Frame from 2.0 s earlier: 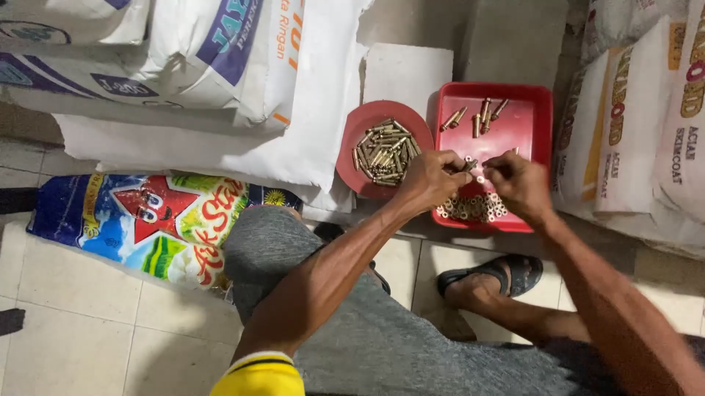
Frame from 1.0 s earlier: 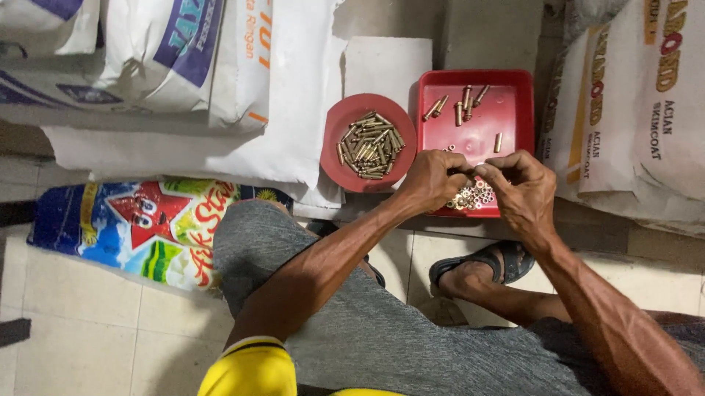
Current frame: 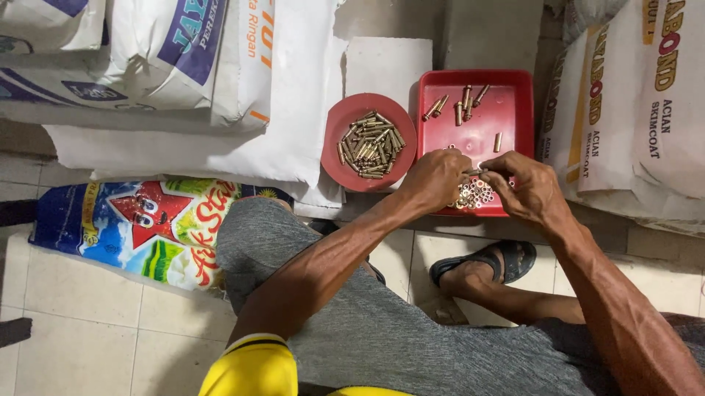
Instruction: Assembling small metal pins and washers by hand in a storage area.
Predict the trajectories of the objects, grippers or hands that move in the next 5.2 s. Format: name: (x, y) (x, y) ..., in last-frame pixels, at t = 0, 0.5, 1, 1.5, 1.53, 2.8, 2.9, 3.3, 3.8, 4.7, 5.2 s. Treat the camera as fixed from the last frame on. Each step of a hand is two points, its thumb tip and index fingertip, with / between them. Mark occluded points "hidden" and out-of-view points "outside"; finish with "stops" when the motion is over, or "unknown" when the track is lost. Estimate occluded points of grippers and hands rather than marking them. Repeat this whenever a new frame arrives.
brass anchor pin: (471, 172) (474, 173) (481, 170) (464, 167) (463, 167) (470, 95) stops
brass anchor pin: hidden hidden hidden hidden hidden hidden hidden (420, 137) (450, 149) (441, 142) (430, 145)
left hand: (460, 180)/(460, 183) (457, 178)/(463, 185) (460, 176)/(467, 185) (452, 175)/(453, 178) (450, 174)/(452, 177) (379, 151)/(382, 143) (381, 146)/(381, 137) (429, 145)/(422, 134) (450, 157)/(451, 142) (437, 149)/(443, 136) (431, 151)/(433, 144)
right hand: (486, 173)/(486, 168) (478, 165)/(489, 194) (496, 156)/(492, 196) (461, 170)/(461, 196) (458, 169)/(459, 186) (472, 173)/(470, 166) (473, 174)/(471, 167) (468, 176)/(468, 166) (465, 134)/(462, 128) (456, 167)/(458, 155) (466, 158)/(466, 153)

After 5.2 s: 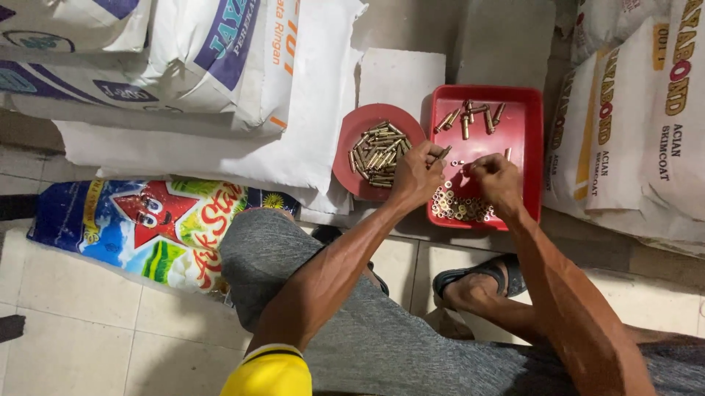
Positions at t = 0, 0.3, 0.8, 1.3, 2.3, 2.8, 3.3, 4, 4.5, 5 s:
brass anchor pin: (442, 155) (445, 157) (439, 152) (461, 156) (446, 166) (469, 187) (471, 200) (470, 189) (476, 192) (474, 199)
small metal washer: hidden hidden hidden (469, 151) (450, 164) hidden hidden hidden hidden hidden
left hand: (443, 161)/(445, 154) (445, 163)/(448, 154) (439, 157)/(443, 150) (459, 164)/(462, 156) (444, 174)/(445, 154) (464, 197)/(473, 187) (466, 208)/(473, 208) (465, 199)/(472, 196) (469, 201)/(475, 199) (461, 206)/(469, 205)
right hand: (475, 169)/(475, 165) (476, 127)/(473, 118) (469, 107)/(464, 106) (472, 155)/(468, 147) (459, 168)/(458, 161) (475, 188)/(477, 176) (483, 197)/(491, 203) (486, 183)/(482, 180) (488, 194)/(486, 187) (485, 195)/(486, 204)

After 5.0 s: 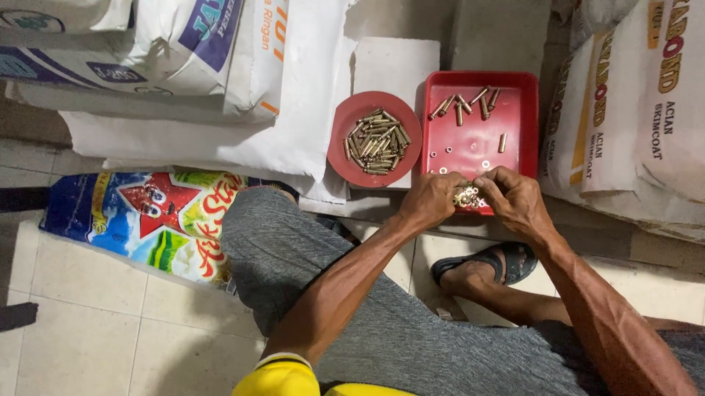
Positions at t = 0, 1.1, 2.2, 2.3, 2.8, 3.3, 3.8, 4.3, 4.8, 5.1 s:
brass anchor pin: (466, 185) (464, 175) (465, 172) (461, 171) (467, 171) (467, 175) (467, 176) (466, 171) (473, 157) (471, 160)
small metal nut: hidden hidden hidden hidden (473, 170) hidden hidden hidden (484, 158) (481, 160)
left hand: (453, 192)/(462, 191) (457, 183)/(462, 184) (459, 181)/(462, 183) (458, 179)/(462, 181) (458, 180)/(465, 179) (456, 183)/(459, 186) (457, 183)/(461, 184) (460, 169)/(455, 159) (459, 155)/(452, 150) (455, 155)/(449, 152)
right hand: (476, 180)/(478, 189) (470, 171)/(473, 179) (469, 172)/(473, 167) (469, 173)/(473, 165) (471, 175)/(474, 161) (472, 179)/(473, 172) (474, 170)/(474, 182) (474, 170)/(473, 182) (482, 163)/(485, 152) (481, 164)/(486, 160)

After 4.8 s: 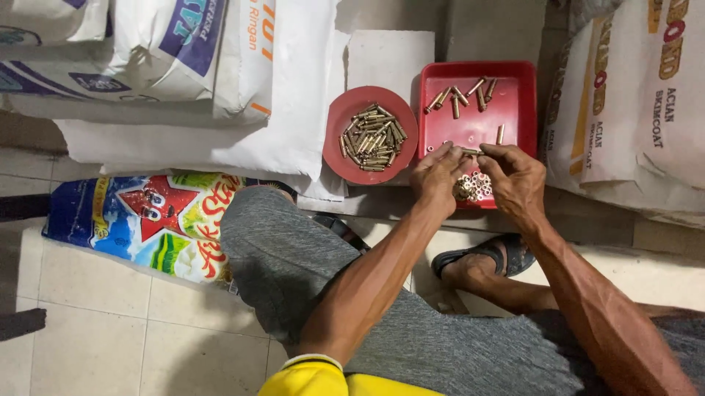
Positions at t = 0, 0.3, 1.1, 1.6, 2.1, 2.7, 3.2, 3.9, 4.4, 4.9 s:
brass anchor pin: (469, 151) (468, 154) (459, 157) (467, 152) (471, 155) (449, 156) (460, 116) stops
left hand: (456, 149)/(449, 145) (452, 150)/(446, 146) (446, 150)/(442, 149) (451, 145)/(447, 141) (460, 149)/(456, 146) (442, 149)/(437, 144) (403, 127)/(394, 121) (395, 140)/(389, 137) (393, 140)/(391, 141) (393, 133)/(390, 130)
right hand: (478, 157)/(481, 147) (477, 159)/(482, 154) (468, 159)/(471, 156) (474, 157)/(481, 151) (489, 151)/(479, 177) (459, 151)/(458, 166) (469, 121)/(472, 121) (451, 157)/(443, 154) (443, 161)/(437, 154) (448, 169)/(443, 162)

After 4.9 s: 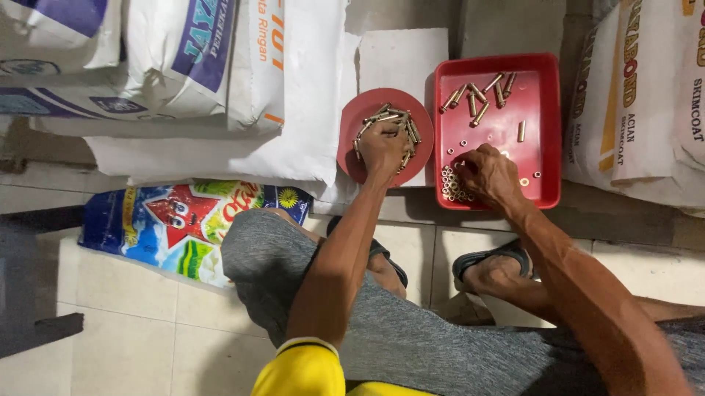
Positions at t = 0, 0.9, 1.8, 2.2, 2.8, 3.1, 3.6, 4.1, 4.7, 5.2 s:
brass anchor pin: (390, 132) (460, 164) (446, 154) (462, 161) (479, 176) (481, 175) (483, 171) (473, 166) (488, 124) (487, 123)
small metal washer: hidden (475, 156) (449, 148) (469, 158) hidden hidden hidden hidden hidden hidden
small metal nut: hidden hidden hidden (492, 150) (488, 174) (489, 172) (491, 170) (480, 164) hidden hidden
left hand: (406, 135)/(403, 132) (463, 182)/(461, 166) (451, 165)/(448, 154) (462, 168)/(461, 159) (473, 183)/(480, 181) (469, 184)/(473, 190) (470, 182)/(471, 187) (466, 176)/(467, 177) (406, 152)/(406, 143) (398, 146)/(400, 141)
right hand: (465, 169)/(460, 161) (479, 161)/(487, 148) (466, 179)/(459, 174) (489, 157)/(485, 144) (498, 177)/(493, 173) (496, 174)/(497, 183) (499, 156)/(495, 182) (496, 154)/(484, 187) (489, 130)/(496, 117) (434, 139)/(433, 138)

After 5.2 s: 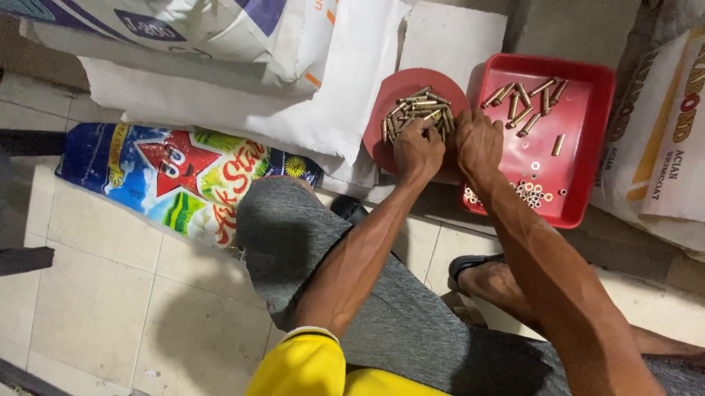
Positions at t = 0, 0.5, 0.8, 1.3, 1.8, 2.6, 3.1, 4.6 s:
brass anchor pin: (430, 118) (427, 133) (448, 132) (454, 128) (496, 148) (492, 144) (489, 143) (508, 164)
small metal washer: hidden hidden hidden hidden hidden (504, 139) (497, 138) (518, 161)
left hand: (432, 129)/(434, 124) (434, 133)/(436, 131) (450, 127)/(445, 129) (472, 137)/(464, 138) (499, 163)/(491, 158) (489, 156)/(489, 151) (481, 153)/(489, 145) (494, 174)/(493, 175)
right hand: (466, 128)/(463, 127) (458, 123)/(456, 123) (455, 137)/(461, 134) (533, 145)/(532, 140) (537, 161)/(543, 156) (507, 127)/(517, 121) (520, 131)/(519, 124) (539, 168)/(524, 192)

